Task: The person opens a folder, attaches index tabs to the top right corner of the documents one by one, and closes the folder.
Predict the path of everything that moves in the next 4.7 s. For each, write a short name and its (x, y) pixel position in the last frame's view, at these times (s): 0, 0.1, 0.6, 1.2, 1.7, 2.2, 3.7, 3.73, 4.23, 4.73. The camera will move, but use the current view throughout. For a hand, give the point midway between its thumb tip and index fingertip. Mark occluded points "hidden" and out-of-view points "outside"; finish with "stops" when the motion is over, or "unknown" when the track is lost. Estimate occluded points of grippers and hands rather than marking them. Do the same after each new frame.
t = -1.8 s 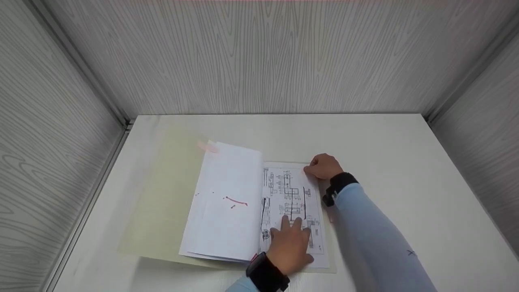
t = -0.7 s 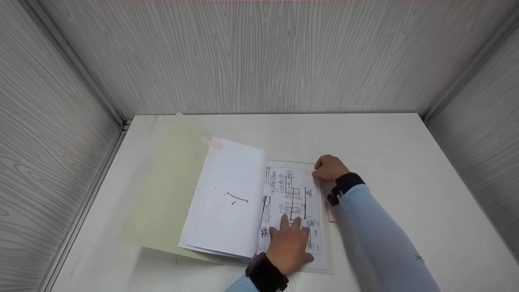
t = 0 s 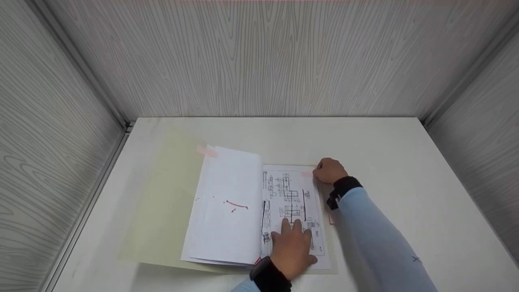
white sheet with technical drawing: (292, 212) (292, 212) (292, 212) (292, 212) (292, 212) (289, 212) (293, 206) (293, 205) (276, 208) (249, 203)
pink index tab: (311, 174) (311, 175) (321, 166) stops
left hand: (310, 242) (310, 241) (302, 217) (301, 215) (302, 218) (302, 219) (301, 214) (301, 213) (340, 254) (306, 218)
right hand: (314, 168) (316, 167) (304, 194) (298, 202) (297, 201) (296, 202) (298, 188) (300, 187) (284, 200) (270, 220)

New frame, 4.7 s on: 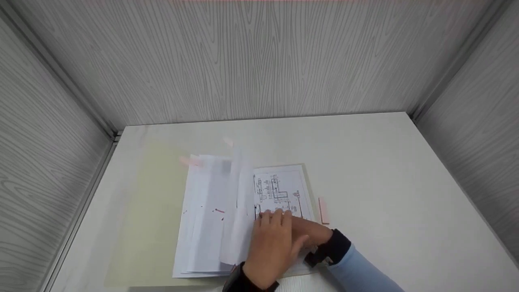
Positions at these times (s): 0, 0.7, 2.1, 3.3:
white sheet with technical drawing: (238, 208) (226, 214) stops
pad of pink index tabs: (324, 210) (324, 210) (323, 207) (297, 216)
left hand: (296, 220) (256, 207) (287, 215) (297, 211)
right hand: (261, 224) (272, 222) (319, 199) (288, 200)

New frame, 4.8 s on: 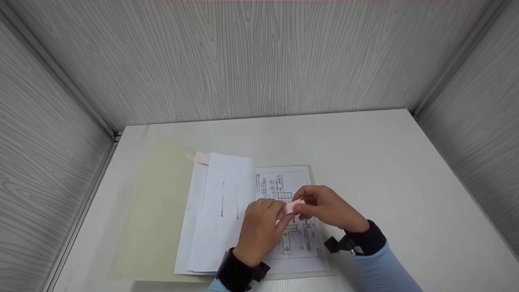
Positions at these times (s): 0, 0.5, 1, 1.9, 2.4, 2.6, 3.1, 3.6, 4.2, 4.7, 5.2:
pad of pink index tabs: (294, 207) (294, 205) (293, 206) (322, 201) (326, 209) (326, 208) hidden hidden hidden (324, 212) (324, 212)
pink index tab: hidden hidden (280, 203) (274, 204) (275, 204) (275, 203) (286, 208) (291, 209) (291, 212) (312, 170) (303, 169)
left hand: (287, 208) (287, 202) (280, 199) (276, 200) (276, 202) (277, 201) (282, 211) (286, 212) (288, 212) (296, 233) (285, 232)
right hand: (290, 203) (294, 195) (287, 200) (316, 186) (321, 196) (321, 194) (290, 195) (292, 199) (290, 205) (299, 169) (294, 168)

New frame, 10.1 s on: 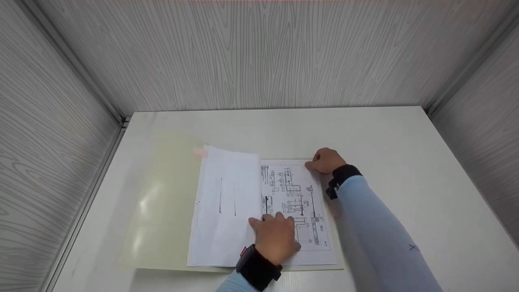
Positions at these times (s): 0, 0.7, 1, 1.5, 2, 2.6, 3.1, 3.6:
pale green folder with documents: (231, 208) (231, 208) (231, 208) (231, 208) (231, 208) (231, 208) (234, 207) (250, 210)
left hand: (291, 232) (291, 231) (291, 229) (292, 226) (279, 237) (153, 218) (108, 223) (145, 216)
right hand: (309, 161) (306, 162) (314, 160) (342, 181) (360, 202) (372, 209) (374, 210) (369, 207)

